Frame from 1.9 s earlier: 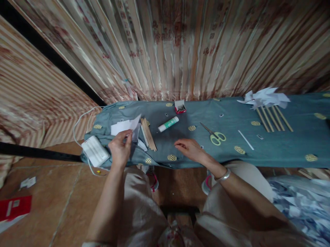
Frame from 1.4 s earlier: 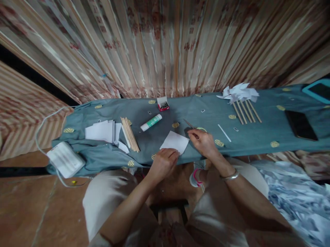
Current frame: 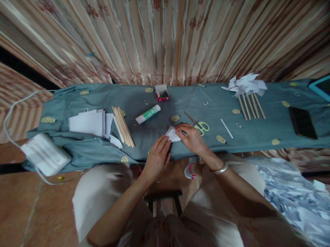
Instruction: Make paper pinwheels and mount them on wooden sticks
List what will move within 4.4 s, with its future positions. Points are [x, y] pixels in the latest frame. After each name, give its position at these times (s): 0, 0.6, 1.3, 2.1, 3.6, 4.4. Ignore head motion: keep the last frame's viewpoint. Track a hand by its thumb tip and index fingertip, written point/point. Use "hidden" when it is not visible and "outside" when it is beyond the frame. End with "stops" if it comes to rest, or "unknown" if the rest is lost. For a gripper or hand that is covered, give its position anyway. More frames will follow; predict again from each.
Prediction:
left hand: [169, 153]/[173, 142] [176, 159]/[178, 145] [176, 159]/[178, 145] [176, 158]/[178, 145] [167, 149]/[166, 134] [170, 143]/[174, 141]
right hand: [177, 132]/[174, 134] [176, 130]/[174, 132] [176, 130]/[174, 132] [175, 129]/[174, 131] [180, 136]/[176, 132] [188, 138]/[180, 136]

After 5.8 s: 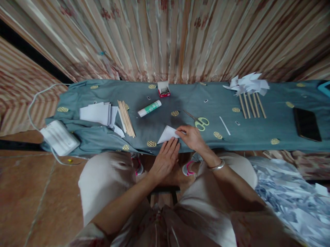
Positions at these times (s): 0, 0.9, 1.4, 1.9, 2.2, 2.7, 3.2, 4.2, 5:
white paper square: [169, 134] [168, 133] [169, 133] [168, 133] [168, 133] [169, 132] [171, 133] [172, 127] [170, 108]
left hand: [175, 158]/[180, 145] [173, 156]/[177, 142] [174, 156]/[178, 142] [173, 156]/[177, 142] [173, 156]/[177, 142] [172, 155]/[177, 142] [159, 157]/[163, 143] [163, 125]/[163, 127] [165, 110]/[162, 117]
right hand: [176, 132]/[174, 133] [175, 131]/[175, 132] [176, 129]/[175, 131] [176, 128]/[174, 132] [176, 129]/[174, 132] [174, 131]/[174, 128] [186, 134]/[184, 126] [186, 130]/[182, 130] [200, 125]/[200, 120]

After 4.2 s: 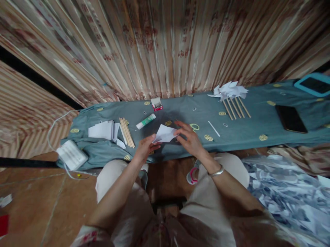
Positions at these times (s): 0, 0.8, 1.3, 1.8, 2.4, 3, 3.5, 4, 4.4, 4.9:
white paper square: [165, 134] [162, 119] [162, 119] [168, 125] [151, 113] [153, 115] [153, 115] [153, 115] [154, 115] [156, 116]
green-handled scissors: [192, 126] [189, 127] [185, 119] [185, 119] [169, 136] stops
left hand: [157, 134]/[158, 136] [158, 121]/[157, 128] [158, 121]/[157, 126] [165, 125]/[162, 129] [147, 114]/[150, 117] [150, 115]/[152, 119] [150, 114]/[153, 119] stops
right hand: [178, 136]/[174, 136] [192, 131]/[192, 126] [185, 122]/[186, 119] [175, 122]/[178, 118] [166, 137]/[164, 139] [164, 141]/[163, 141] stops

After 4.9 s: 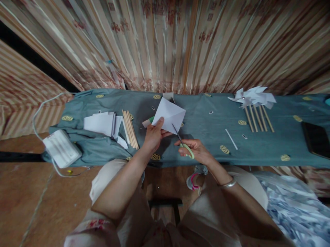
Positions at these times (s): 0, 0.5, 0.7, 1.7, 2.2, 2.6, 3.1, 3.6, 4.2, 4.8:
white paper square: [169, 116] [171, 117] [171, 118] [171, 118] [171, 118] [169, 117] [170, 119] [181, 134] [175, 124] [163, 114]
green-handled scissors: [182, 143] [183, 142] [183, 142] [182, 142] [182, 142] [182, 143] [202, 133] [201, 131] [195, 127] [181, 146]
left hand: [165, 116]/[167, 120] [167, 117]/[169, 122] [168, 117]/[169, 121] [168, 118]/[168, 121] [168, 118]/[168, 122] [165, 117]/[165, 120] [166, 118]/[165, 120] [177, 127]/[177, 131] [179, 131]/[175, 128] [167, 121]/[163, 121]
right hand: [177, 151]/[175, 148] [177, 150]/[174, 147] [177, 150]/[175, 147] [177, 149]/[175, 146] [177, 149]/[176, 147] [177, 151]/[175, 149] [199, 136]/[193, 135] [190, 136]/[192, 131] [183, 129]/[187, 127] [177, 151]/[175, 149]

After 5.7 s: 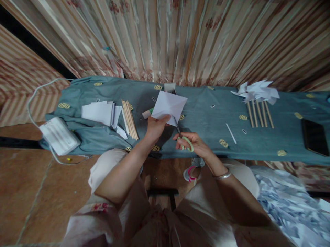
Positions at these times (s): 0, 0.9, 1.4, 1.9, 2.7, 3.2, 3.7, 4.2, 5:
white paper square: [169, 108] [170, 109] [171, 110] [172, 110] [173, 111] [173, 111] [173, 110] [169, 108] [184, 126]
green-handled scissors: [181, 136] [181, 136] [181, 136] [181, 136] [182, 135] [182, 135] [182, 135] [201, 124] [203, 115]
left hand: [171, 116]/[168, 115] [172, 116]/[168, 116] [172, 117]/[168, 118] [173, 118]/[169, 118] [173, 119]/[169, 120] [174, 119]/[170, 119] [174, 117]/[169, 117] [171, 114]/[167, 111] [180, 132]/[179, 131]
right hand: [175, 141]/[175, 142] [176, 142]/[176, 141] [176, 141]/[175, 141] [176, 141]/[175, 141] [176, 141]/[176, 140] [175, 141]/[176, 140] [175, 140]/[176, 141] [194, 126]/[192, 126] [189, 118]/[194, 116]

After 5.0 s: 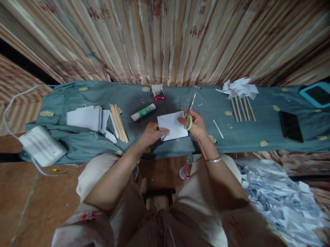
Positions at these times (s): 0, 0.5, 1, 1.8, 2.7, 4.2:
white paper square: [173, 126] [178, 118] [171, 109] [146, 105] [153, 107] [154, 108]
green-handled scissors: [189, 114] [197, 109] [192, 107] [168, 132] stops
left hand: [169, 132]/[168, 131] [167, 128]/[165, 130] [172, 122]/[171, 121] [138, 103]/[145, 103] [145, 105]/[151, 105] [146, 107]/[151, 106]
right hand: [176, 118]/[181, 115] [184, 112]/[189, 109] [179, 107]/[184, 108] [163, 137]/[162, 138] [162, 139]/[163, 141] [160, 141]/[163, 140]

